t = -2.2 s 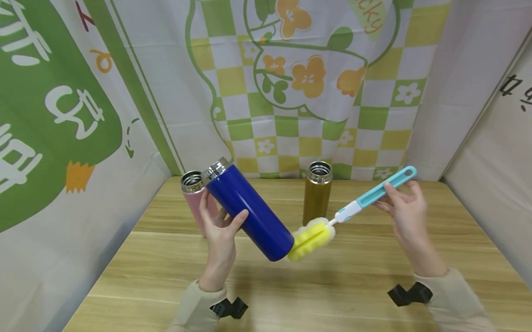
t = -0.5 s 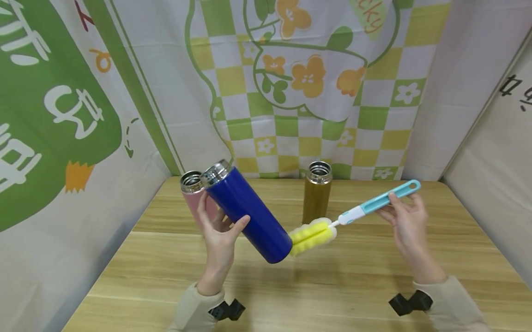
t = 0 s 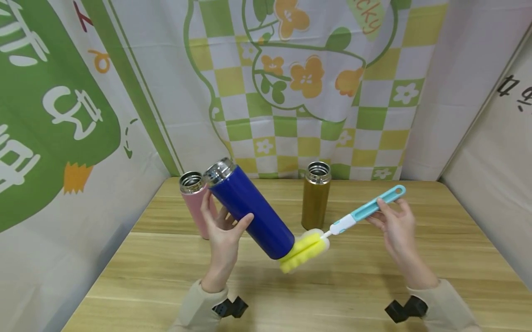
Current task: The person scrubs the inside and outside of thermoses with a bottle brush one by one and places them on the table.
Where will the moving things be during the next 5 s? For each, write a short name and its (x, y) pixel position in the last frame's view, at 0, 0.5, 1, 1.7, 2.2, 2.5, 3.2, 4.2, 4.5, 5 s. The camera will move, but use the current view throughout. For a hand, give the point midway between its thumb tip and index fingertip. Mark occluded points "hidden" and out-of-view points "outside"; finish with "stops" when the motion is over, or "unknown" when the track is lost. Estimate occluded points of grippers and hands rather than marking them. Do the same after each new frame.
bottle brush with yellow sponge and teal handle: (344, 224) (366, 218) (388, 225) (403, 232) (403, 231) (402, 231) (407, 233) (409, 232) (408, 232) (403, 231)
left hand: (225, 201) (225, 199) (236, 193) (240, 193) (239, 196) (239, 198) (253, 205) (298, 195) (304, 194) (307, 192)
right hand: (371, 197) (396, 192) (415, 195) (434, 201) (435, 201) (434, 201) (439, 203) (443, 202) (440, 202) (433, 201)

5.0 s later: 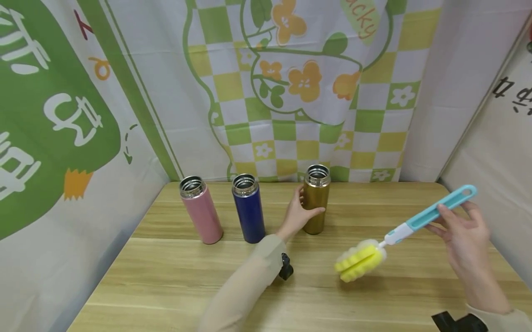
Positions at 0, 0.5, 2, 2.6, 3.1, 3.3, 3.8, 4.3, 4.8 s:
gold thermos: (315, 200) (314, 211) (303, 258) stops
bottle brush with yellow sponge and teal handle: (402, 232) (404, 229) hidden (376, 169) (349, 161) (341, 161) (313, 174) (308, 193) (306, 209)
left hand: (306, 195) (305, 205) (295, 252) stops

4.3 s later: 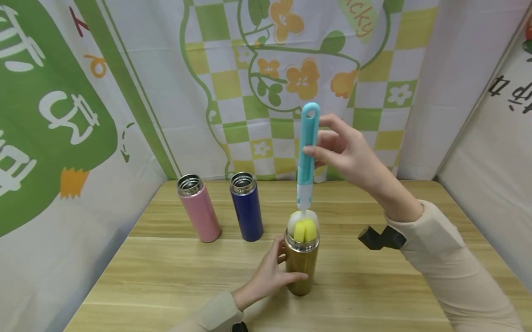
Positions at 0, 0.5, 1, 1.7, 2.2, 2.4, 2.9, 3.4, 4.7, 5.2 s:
gold thermos: (301, 260) (301, 259) (301, 259) (292, 254) (282, 251) (281, 251) (279, 254) (274, 258) (281, 256) (282, 258)
bottle brush with yellow sponge and teal handle: (305, 191) (303, 207) (302, 233) (312, 228) (317, 228) (318, 230) (325, 232) (343, 226) (325, 236) (324, 241)
left hand: (292, 252) (292, 252) (292, 251) (284, 248) (276, 248) (276, 249) (274, 254) (270, 259) (277, 258) (277, 260)
right hand: (296, 143) (293, 167) (292, 203) (321, 200) (339, 205) (342, 209) (353, 211) (377, 201) (349, 220) (348, 225)

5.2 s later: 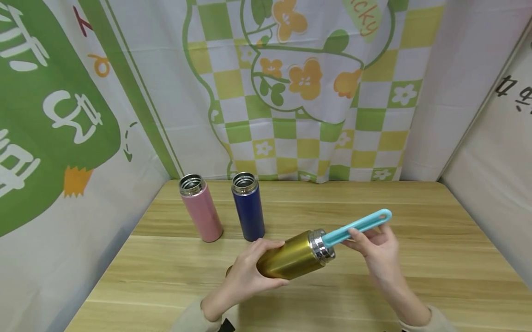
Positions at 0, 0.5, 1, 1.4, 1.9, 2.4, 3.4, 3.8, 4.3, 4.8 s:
bottle brush with yellow sponge and teal handle: (326, 242) (333, 238) (345, 232) (360, 229) (363, 228) (353, 231) (328, 241) (336, 237) (349, 231) (363, 227)
right hand: (350, 226) (365, 217) (381, 209) (397, 205) (400, 204) (389, 207) (353, 226) (370, 217) (385, 208) (400, 204)

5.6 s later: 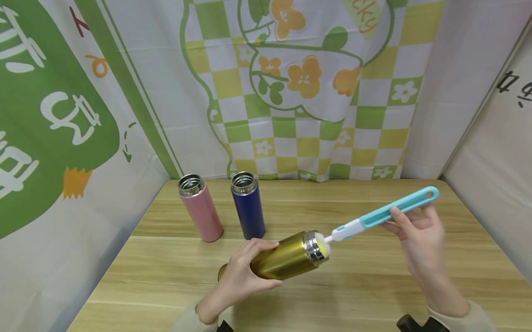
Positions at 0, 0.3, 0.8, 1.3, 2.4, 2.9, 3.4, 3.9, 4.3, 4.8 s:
gold thermos: (275, 260) (275, 260) (283, 260) (281, 261) (271, 263) (267, 264) (264, 264) stops
bottle brush with yellow sponge and teal handle: (352, 229) (346, 231) (327, 240) (328, 241) (362, 229) (368, 227) (372, 224) (380, 219) (393, 208) (374, 205)
left hand: (273, 261) (273, 261) (279, 261) (277, 262) (269, 265) (265, 265) (263, 266) (259, 264) (256, 264) (260, 264)
right hand: (387, 204) (379, 208) (352, 227) (356, 222) (398, 207) (405, 203) (409, 200) (421, 196) (433, 191) (412, 188)

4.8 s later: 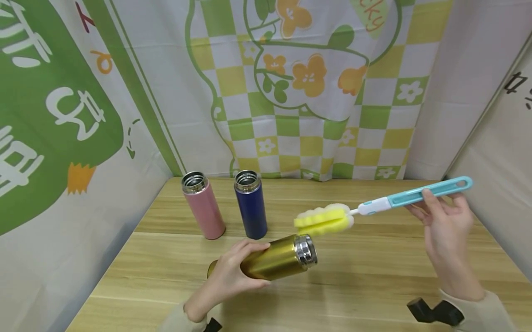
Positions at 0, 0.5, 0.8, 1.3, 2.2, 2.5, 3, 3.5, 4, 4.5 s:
gold thermos: (265, 261) (264, 259) (263, 258) (260, 253) (261, 256) (266, 258) (262, 256) (265, 257) (277, 256) (287, 255)
bottle brush with yellow sponge and teal handle: (378, 206) (376, 204) (378, 207) (382, 217) (382, 220) (385, 213) (394, 214) (392, 214) (380, 197) (364, 177)
left hand: (263, 262) (263, 261) (262, 256) (260, 252) (257, 256) (259, 257) (253, 244) (252, 234) (261, 231) (267, 228)
right hand: (417, 189) (417, 188) (417, 191) (419, 195) (414, 197) (421, 196) (431, 197) (428, 195) (412, 175) (395, 156)

